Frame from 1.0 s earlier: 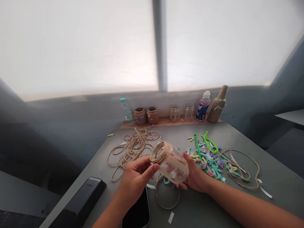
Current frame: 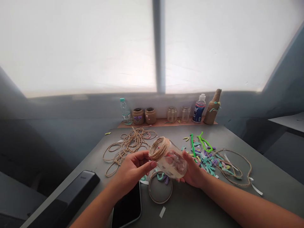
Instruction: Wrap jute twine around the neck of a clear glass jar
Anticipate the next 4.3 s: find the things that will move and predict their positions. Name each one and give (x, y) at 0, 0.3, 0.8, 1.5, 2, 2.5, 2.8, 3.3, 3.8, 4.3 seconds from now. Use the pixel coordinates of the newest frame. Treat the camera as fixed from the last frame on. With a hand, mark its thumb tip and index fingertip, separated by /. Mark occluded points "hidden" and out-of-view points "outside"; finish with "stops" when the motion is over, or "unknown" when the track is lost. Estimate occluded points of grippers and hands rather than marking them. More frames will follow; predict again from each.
left hand: (158, 163)/(160, 159) (160, 166)/(163, 151) (157, 162)/(160, 153) (152, 161)/(150, 159) (153, 165)/(152, 149) (156, 169)/(160, 157) (158, 170)/(161, 149) (158, 167)/(157, 151) (161, 173)/(157, 146) (157, 161)/(152, 176)
right hand: (182, 150)/(165, 157) (182, 148)/(164, 159) (177, 160)/(166, 151) (179, 155)/(164, 153) (179, 155)/(163, 156) (181, 151)/(164, 166) (181, 147)/(162, 163) (181, 154)/(163, 157) (180, 151)/(162, 162) (180, 148)/(165, 153)

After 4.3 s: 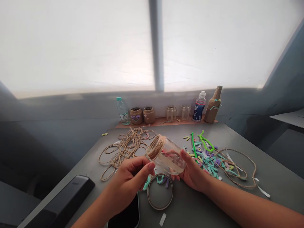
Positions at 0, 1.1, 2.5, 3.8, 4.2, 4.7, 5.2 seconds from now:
left hand: (155, 164)/(151, 180) (154, 166)/(146, 188) (155, 160)/(155, 154) (155, 163)/(154, 155) (157, 167)/(156, 164) (156, 164)/(154, 155) (155, 161)/(153, 157)
right hand: (180, 149)/(164, 154) (182, 150)/(166, 158) (182, 154)/(165, 163) (184, 164)/(162, 156) (183, 154)/(165, 159) (183, 150)/(165, 158) (182, 158)/(167, 152)

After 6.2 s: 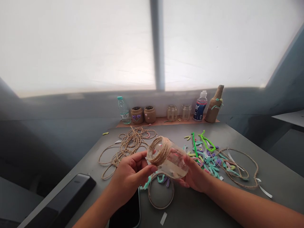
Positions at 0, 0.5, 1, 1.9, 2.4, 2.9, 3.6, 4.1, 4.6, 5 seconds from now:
left hand: (158, 164)/(157, 159) (160, 168)/(160, 158) (158, 163)/(157, 159) (161, 165)/(159, 162) (164, 173)/(164, 154) (165, 178)/(164, 157) (159, 166)/(155, 165) (158, 164)/(158, 154) (158, 164)/(157, 156) (155, 158)/(152, 155)
right hand: (183, 154)/(167, 156) (184, 146)/(165, 159) (185, 155)/(165, 158) (184, 156)/(163, 156) (180, 165)/(167, 150) (183, 159)/(163, 159) (182, 162)/(163, 159) (187, 150)/(163, 161) (188, 153)/(164, 162) (178, 169)/(163, 155)

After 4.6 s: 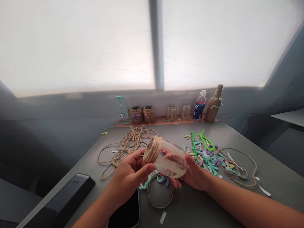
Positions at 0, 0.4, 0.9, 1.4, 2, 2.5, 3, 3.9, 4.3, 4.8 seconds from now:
clear glass jar with twine-wrapped neck: (166, 158) (162, 160) (165, 164) (165, 159) (165, 161) (165, 161) (163, 160) (163, 161) (165, 161) (163, 160)
left hand: (157, 163)/(156, 156) (154, 157)/(151, 154) (156, 160)/(155, 152) (155, 159)/(154, 154) (153, 158)/(154, 156) (155, 162)/(156, 157) (154, 157)/(153, 156) (155, 160)/(155, 157) (158, 164)/(158, 156) (153, 157)/(149, 168)
right hand: (187, 152)/(164, 161) (177, 168)/(162, 155) (182, 165)/(161, 158) (185, 156)/(164, 159) (186, 169)/(163, 162) (189, 158)/(162, 165) (175, 178)/(163, 157) (176, 179)/(164, 157) (185, 155)/(161, 159) (182, 167)/(162, 170)

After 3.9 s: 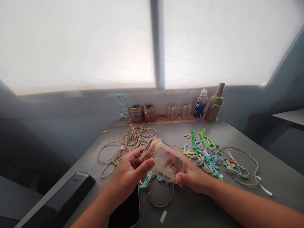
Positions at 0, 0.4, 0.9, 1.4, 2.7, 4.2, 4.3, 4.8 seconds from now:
left hand: (156, 159)/(155, 156) (159, 163)/(158, 155) (154, 156)/(149, 167) (153, 156)/(148, 168) (154, 157)/(150, 164) (156, 159)/(155, 147) stops
right hand: (176, 178)/(165, 156) (186, 154)/(162, 157) (183, 166)/(162, 169) (183, 165)/(162, 168) (181, 163)/(163, 161) (184, 154)/(163, 166) (182, 156)/(162, 167) (181, 159)/(162, 158)

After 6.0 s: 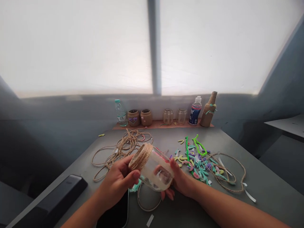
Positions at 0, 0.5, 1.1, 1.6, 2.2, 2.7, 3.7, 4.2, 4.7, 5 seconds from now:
clear glass jar with twine-wrapped neck: (152, 167) (151, 168) (153, 168) (154, 167) (155, 161) stops
left hand: (141, 172)/(143, 171) (139, 169)/(147, 165) (142, 170)/(145, 172) (143, 170)/(148, 168) (144, 164)/(142, 173) (142, 165)/(142, 172) (143, 164)/(143, 171) (143, 162)/(144, 170) (142, 159)/(142, 169) (142, 161)/(140, 172)
right hand: (173, 157)/(154, 177) (170, 157)/(151, 179) (172, 158)/(152, 176) (175, 160)/(154, 170) (170, 160)/(155, 166) (174, 158)/(153, 175) (174, 155)/(158, 168) (172, 157)/(155, 163) (171, 161)/(155, 166) (174, 155)/(157, 170)

